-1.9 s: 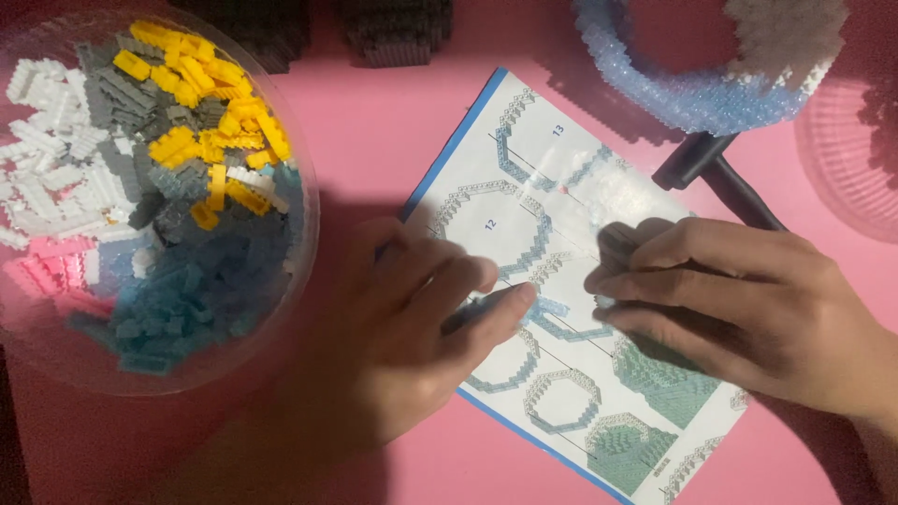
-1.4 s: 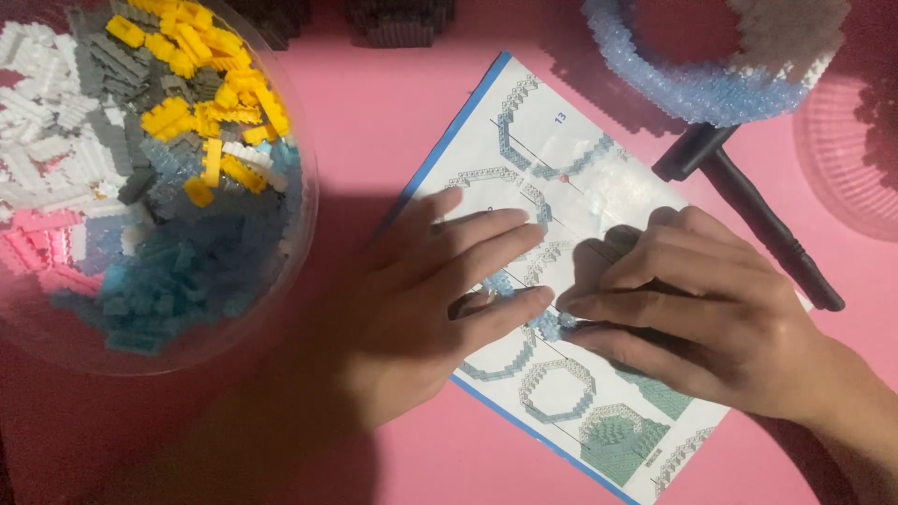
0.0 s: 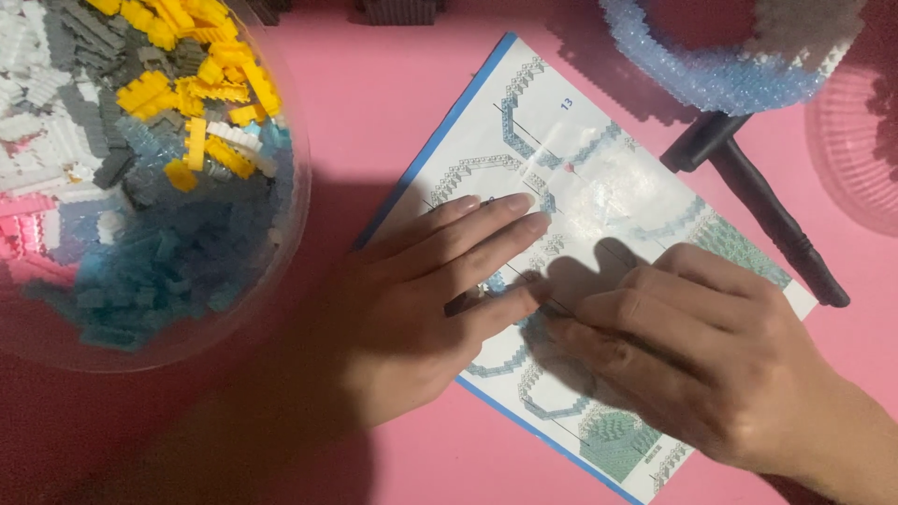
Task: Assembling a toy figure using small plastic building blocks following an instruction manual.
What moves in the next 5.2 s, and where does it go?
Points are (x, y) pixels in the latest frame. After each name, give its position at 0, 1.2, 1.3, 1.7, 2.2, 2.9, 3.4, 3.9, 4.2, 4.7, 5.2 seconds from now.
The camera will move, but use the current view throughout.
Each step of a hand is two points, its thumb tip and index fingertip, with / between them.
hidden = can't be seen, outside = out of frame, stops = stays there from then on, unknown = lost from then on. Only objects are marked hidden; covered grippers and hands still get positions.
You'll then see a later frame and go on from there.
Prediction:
curved strip of joined translucent blue bricks: (514, 300) (528, 319) (528, 320) (527, 316) (533, 319) hidden hidden (521, 311) stops
left hand: (517, 319)/(528, 296) (523, 329)/(532, 273) (525, 328)/(535, 256) (536, 330)/(529, 233) (542, 339)/(543, 234) (519, 367)/(482, 311) (503, 355)/(512, 304) (507, 355)/(506, 274) (500, 331)/(516, 245) (513, 335)/(501, 249) (503, 339)/(516, 250)
right hand: (568, 356)/(561, 339) (590, 324)/(592, 305) (590, 324)/(588, 302) (592, 312)/(610, 275) (584, 307)/(593, 271) (563, 305)/(568, 271) (204, 281)/(186, 222) (221, 285)/(218, 197) (111, 190)/(55, 157) outside (205, 212)/(186, 198)

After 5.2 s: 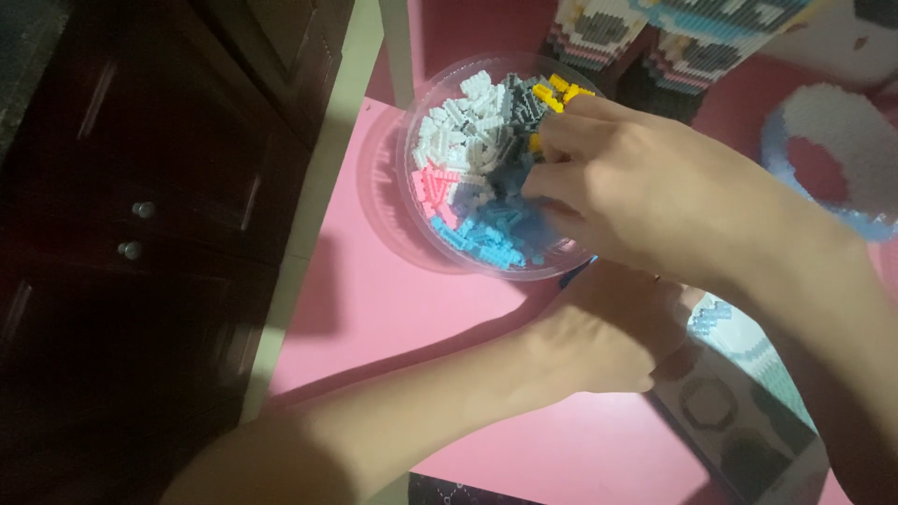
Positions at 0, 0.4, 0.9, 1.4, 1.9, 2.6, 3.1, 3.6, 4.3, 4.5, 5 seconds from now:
translucent blue brick: hidden hidden hidden hidden hidden hidden (731, 318) (720, 319) (715, 314) stops
left hand: (673, 347)/(692, 287) (685, 345)/(686, 293) (702, 351)/(657, 321) (706, 346)/(714, 279) (696, 341)/(713, 301) (693, 337)/(712, 307) (689, 343)/(708, 312) (686, 345)/(706, 316) (693, 354)/(709, 317) (690, 347)/(709, 315) (686, 348)/(706, 315)
right hand: (573, 211)/(565, 201) (570, 211)/(562, 186) (732, 249)/(721, 202) (767, 364)/(773, 323) (752, 340)/(751, 311) (755, 346)/(740, 317) (741, 347)/(729, 311) (727, 343)/(724, 310) (720, 340)/(715, 303) stops

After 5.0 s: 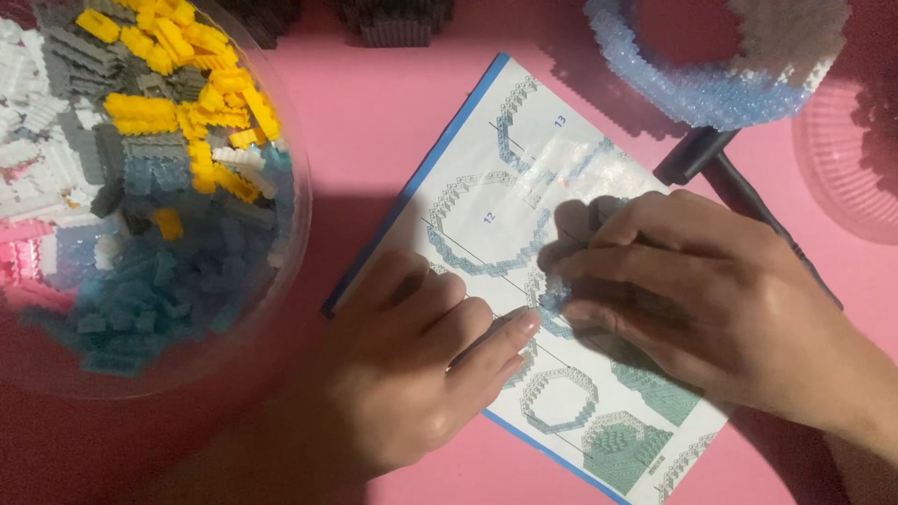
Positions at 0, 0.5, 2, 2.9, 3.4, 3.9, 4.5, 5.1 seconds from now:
translucent blue brick: (637, 205) (637, 205) (637, 205) (628, 224) (586, 277) (580, 278) stops
right hand: (578, 324)/(564, 272) (597, 344)/(589, 293) (582, 320)/(578, 276) (624, 258)/(622, 221) (605, 292)/(582, 247) (595, 328)/(578, 259) (589, 317)/(571, 261) (589, 316)/(572, 263)

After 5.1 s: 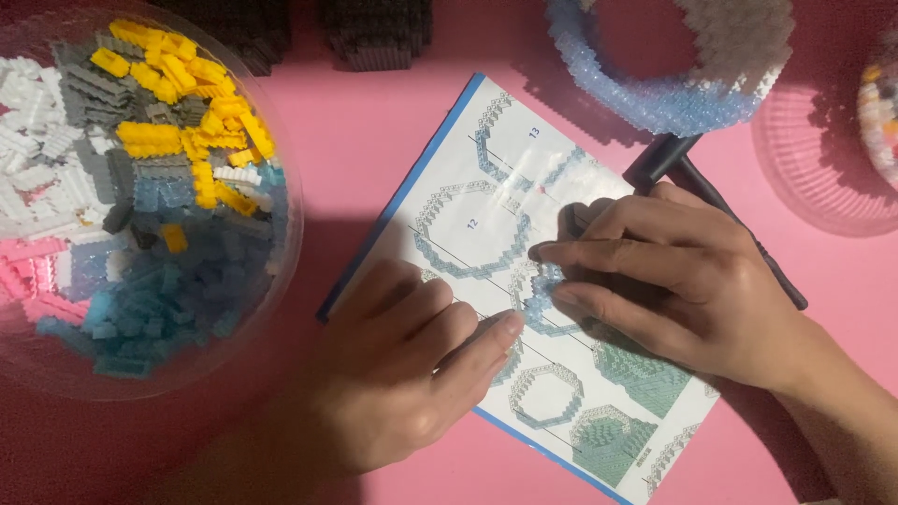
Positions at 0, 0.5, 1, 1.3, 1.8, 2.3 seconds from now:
right hand: (567, 310)/(549, 261) (575, 315)/(554, 238) (565, 305)/(550, 253) stops

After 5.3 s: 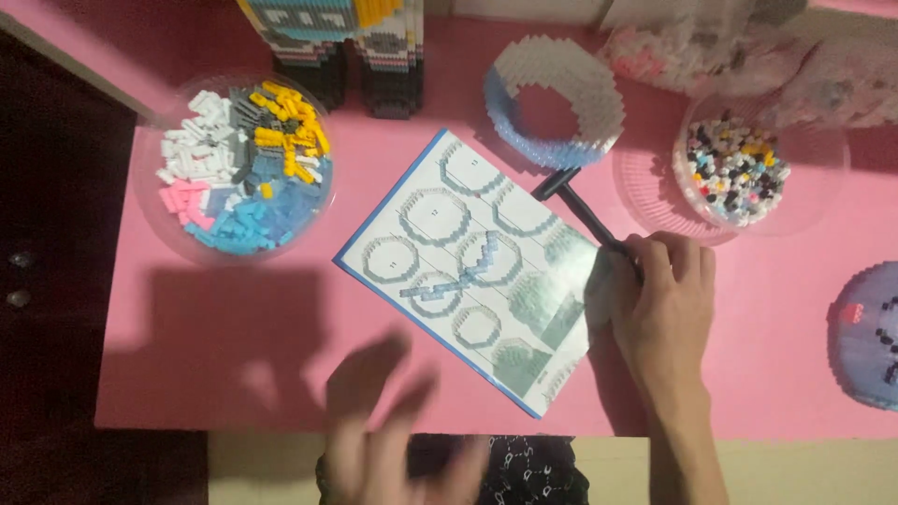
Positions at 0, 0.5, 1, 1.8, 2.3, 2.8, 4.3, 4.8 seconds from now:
small black toy hammer: (585, 216) (550, 296) (550, 300) (522, 353) (568, 340) (625, 270) stops
right hand: (614, 267)/(625, 244) (585, 338)/(593, 321) (576, 361)/(591, 340) (542, 390)/(545, 379) (595, 379)/(592, 366) (594, 305)/(617, 282) (447, 331)/(434, 305) (444, 331)/(440, 304)

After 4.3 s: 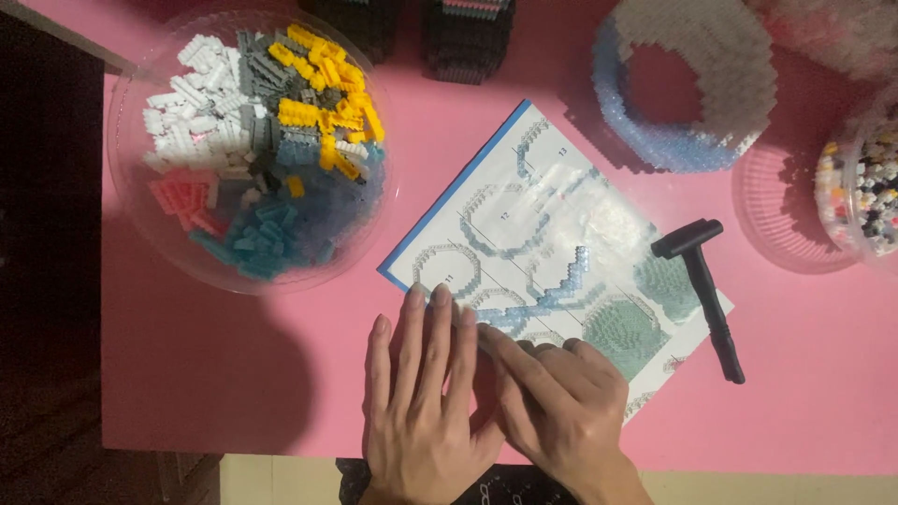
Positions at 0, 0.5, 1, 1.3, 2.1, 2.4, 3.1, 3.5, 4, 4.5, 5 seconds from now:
left hand: (507, 380)/(467, 309) (503, 390)/(477, 308) (505, 383)/(474, 309) (505, 385)/(471, 310) (505, 366)/(472, 297) (508, 359)/(479, 304) (508, 366)/(481, 302) (506, 366)/(476, 304) (507, 365)/(472, 317) (486, 390)/(458, 323) (479, 391)/(452, 347)
right hand: (502, 357)/(491, 327) (498, 356)/(497, 324) (499, 357)/(503, 324) (498, 357)/(505, 325) (515, 326)/(533, 279) (475, 282)/(487, 240) (482, 281)/(495, 243) (478, 283)/(490, 244) (459, 250)/(466, 228) (361, 183)/(323, 158) (499, 335)/(488, 309)

